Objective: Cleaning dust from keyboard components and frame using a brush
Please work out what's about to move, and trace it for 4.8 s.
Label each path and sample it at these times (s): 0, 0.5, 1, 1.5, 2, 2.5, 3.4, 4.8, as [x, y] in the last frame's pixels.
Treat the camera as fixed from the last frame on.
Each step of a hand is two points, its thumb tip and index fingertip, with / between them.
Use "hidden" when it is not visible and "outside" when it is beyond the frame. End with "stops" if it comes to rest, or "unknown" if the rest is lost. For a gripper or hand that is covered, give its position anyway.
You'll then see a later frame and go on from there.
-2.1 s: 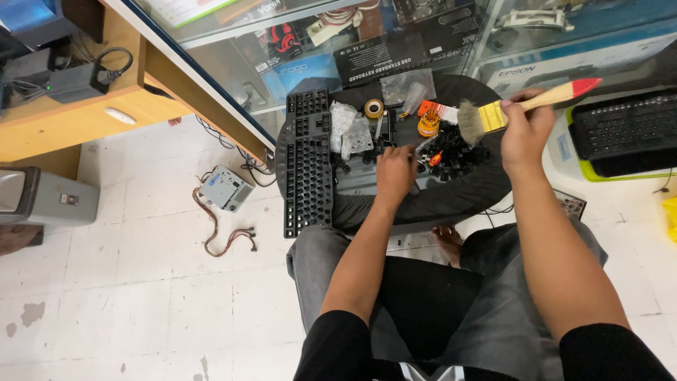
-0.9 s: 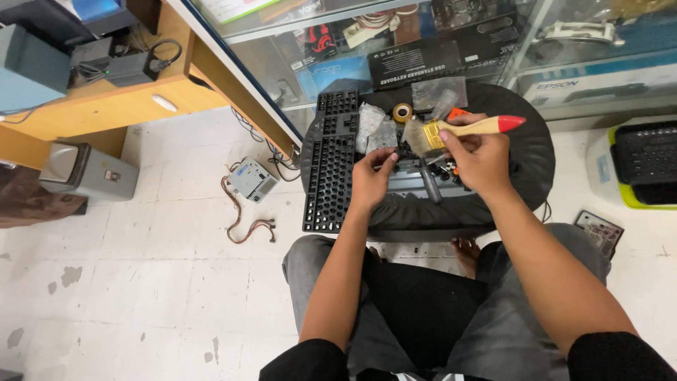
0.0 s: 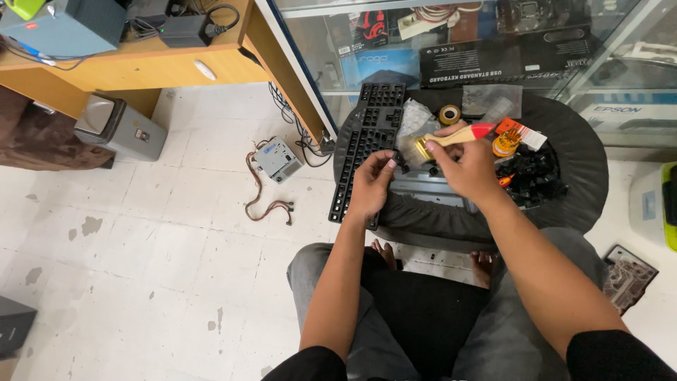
paintbrush with red-tipped wooden handle: [446, 140] [454, 136] [450, 149] [463, 160] [648, 134] [649, 135] [492, 144] [494, 138]
small black keycap: [396, 158] [392, 160] [392, 152] [409, 142] [474, 168] hidden hidden hidden
left hand: [392, 160]/[395, 156] [387, 159]/[391, 154] [388, 154]/[393, 151] [406, 148]/[410, 143] [472, 170]/[475, 164] [443, 164]/[444, 154] [428, 156]/[425, 147] [411, 155]/[413, 152]
right hand: [433, 143]/[439, 134] [436, 136]/[440, 127] [432, 156]/[437, 146] [446, 163]/[453, 153] [637, 119]/[642, 127] [637, 120]/[639, 128] [475, 141]/[479, 133] [472, 137]/[477, 125]

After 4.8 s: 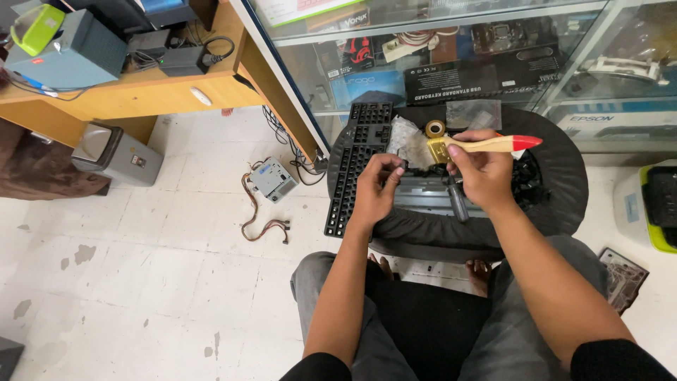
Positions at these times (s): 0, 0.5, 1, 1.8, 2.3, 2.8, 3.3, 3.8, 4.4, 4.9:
paintbrush with red-tipped wooden handle: [473, 147] [456, 161] [478, 150] [481, 169] [600, 143] [620, 150] [612, 148] [610, 148] [516, 155] [471, 151]
small black keycap: [404, 165] [399, 166] [410, 159] [426, 152] [468, 169] hidden hidden hidden hidden hidden
small black keycap: hidden hidden hidden hidden hidden hidden hidden hidden [452, 162] [411, 157]
left hand: [398, 166]/[400, 163] [401, 165]/[404, 163] [404, 162]/[405, 160] [421, 153]/[423, 151] [466, 171]/[466, 166] [475, 187]/[474, 183] [436, 172]/[431, 163] [442, 180]/[441, 172] [454, 165]/[449, 162] [411, 159]/[409, 152]
right hand: [453, 146]/[457, 136] [434, 163]/[441, 151] [458, 149]/[463, 138] [462, 170]/[469, 161] [584, 128]/[589, 131] [605, 134]/[613, 136] [595, 134]/[604, 137] [590, 133]/[599, 135] [494, 149]/[501, 145] [451, 149]/[457, 141]

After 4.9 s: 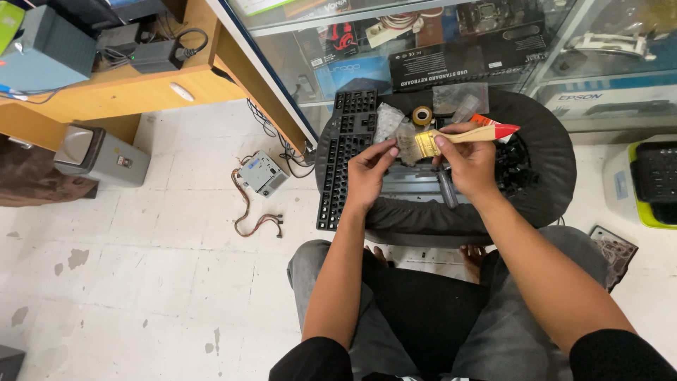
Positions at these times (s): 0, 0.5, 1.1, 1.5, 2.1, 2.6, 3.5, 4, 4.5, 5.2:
paintbrush with red-tipped wooden handle: [456, 138] [425, 141] [462, 142] [502, 132] [491, 136] [466, 133] [468, 130] [479, 133] [507, 132] [507, 137]
small black keycap: [397, 146] [370, 149] [392, 136] [427, 142] [420, 152] [408, 154] [407, 146] [414, 147] [433, 146] [437, 142]
left hand: [397, 149]/[394, 141] [370, 150]/[368, 143] [394, 137]/[390, 135] [432, 141]/[429, 135] [426, 151]/[425, 145] [406, 153]/[404, 148] [407, 147]/[403, 142] [418, 147]/[414, 141] [432, 146]/[429, 141] [436, 143]/[432, 138]
right hand: [436, 136]/[442, 128] [405, 142]/[411, 133] [442, 141]/[448, 127] [480, 129]/[485, 122] [470, 136]/[474, 126] [447, 134]/[452, 124] [449, 129]/[453, 123] [468, 131]/[469, 125] [489, 125]/[493, 118] [486, 137]/[492, 127]

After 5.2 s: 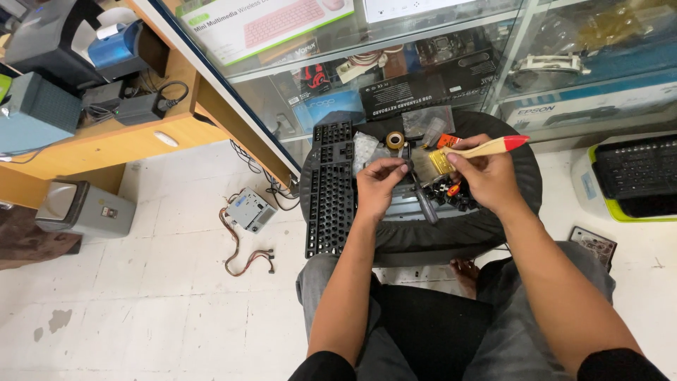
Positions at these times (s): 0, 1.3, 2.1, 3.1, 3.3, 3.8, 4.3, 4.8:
paintbrush with red-tipped wooden handle: [469, 153] [517, 130] [508, 134] [412, 167] [406, 161] [409, 156] [431, 152] [449, 151]
small black keycap: hidden hidden hidden [373, 175] [362, 181] [365, 177] [383, 180] [397, 171]
left hand: [407, 165]/[403, 160] [394, 185]/[394, 179] [417, 192]/[412, 187] [372, 175]/[372, 173] [364, 180]/[363, 176] [364, 178]/[363, 173] [386, 183]/[384, 176] [398, 174]/[395, 167]
right hand: [450, 155]/[454, 146] [499, 122]/[507, 125] [491, 126]/[496, 125] [401, 172]/[405, 165] [387, 164]/[392, 154] [396, 156]/[402, 151] [418, 148]/[422, 143] [432, 151]/[437, 144]

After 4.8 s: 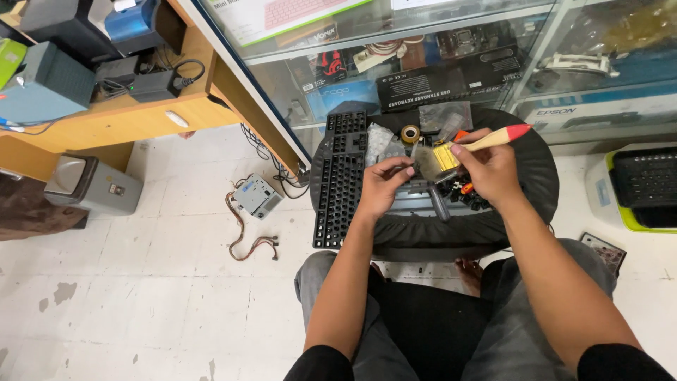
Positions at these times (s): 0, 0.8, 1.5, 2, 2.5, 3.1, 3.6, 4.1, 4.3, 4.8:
paintbrush with red-tipped wooden handle: [470, 148] [492, 153] [492, 146] [478, 149] [448, 148] [407, 151] [415, 159] [420, 156] [439, 142] [462, 144]
small black keycap: [414, 166] [429, 158] [424, 163] [414, 170] [399, 175] [368, 181] [365, 174] [371, 171] [382, 168] [404, 167]
left hand: [414, 169]/[411, 162] [431, 160]/[428, 155] [424, 165]/[422, 159] [416, 172]/[414, 166] [400, 177]/[397, 172] [369, 184]/[366, 178] [365, 176]/[363, 171] [373, 171]/[373, 165] [382, 171]/[379, 165] [404, 172]/[399, 165]
right hand: [452, 147]/[458, 140] [474, 150]/[479, 145] [477, 143]/[480, 138] [468, 147]/[467, 142] [435, 148]/[436, 143] [395, 154]/[398, 147] [405, 163]/[404, 154] [405, 161]/[406, 152] [426, 143]/[429, 135] [445, 145]/[449, 136]

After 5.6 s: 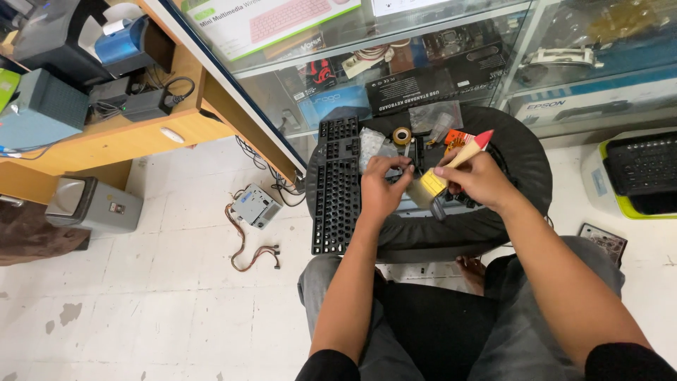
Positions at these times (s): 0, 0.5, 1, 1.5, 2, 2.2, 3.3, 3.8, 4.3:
paintbrush with red-tipped wooden handle: [447, 169] [533, 128] [539, 123] [530, 123] [503, 123] [502, 123] [397, 167] [400, 164] [428, 154]
small black keycap: hidden hidden hidden hidden hidden [404, 179] [347, 173] [355, 171] [377, 150]
left hand: [409, 165]/[409, 160] [444, 177]/[444, 170] [447, 180]/[451, 171] [395, 179]/[395, 169] [407, 187]/[401, 171] [409, 185]/[402, 176] [347, 175]/[343, 169] [359, 167]/[359, 163] [376, 152]/[375, 150]
right hand: [438, 171]/[439, 167] [519, 118]/[522, 124] [526, 113]/[528, 115] [517, 114]/[518, 116] [493, 115]/[495, 118] [490, 114]/[492, 117] [383, 167]/[388, 162] [385, 164]/[389, 158] [414, 154]/[416, 146]

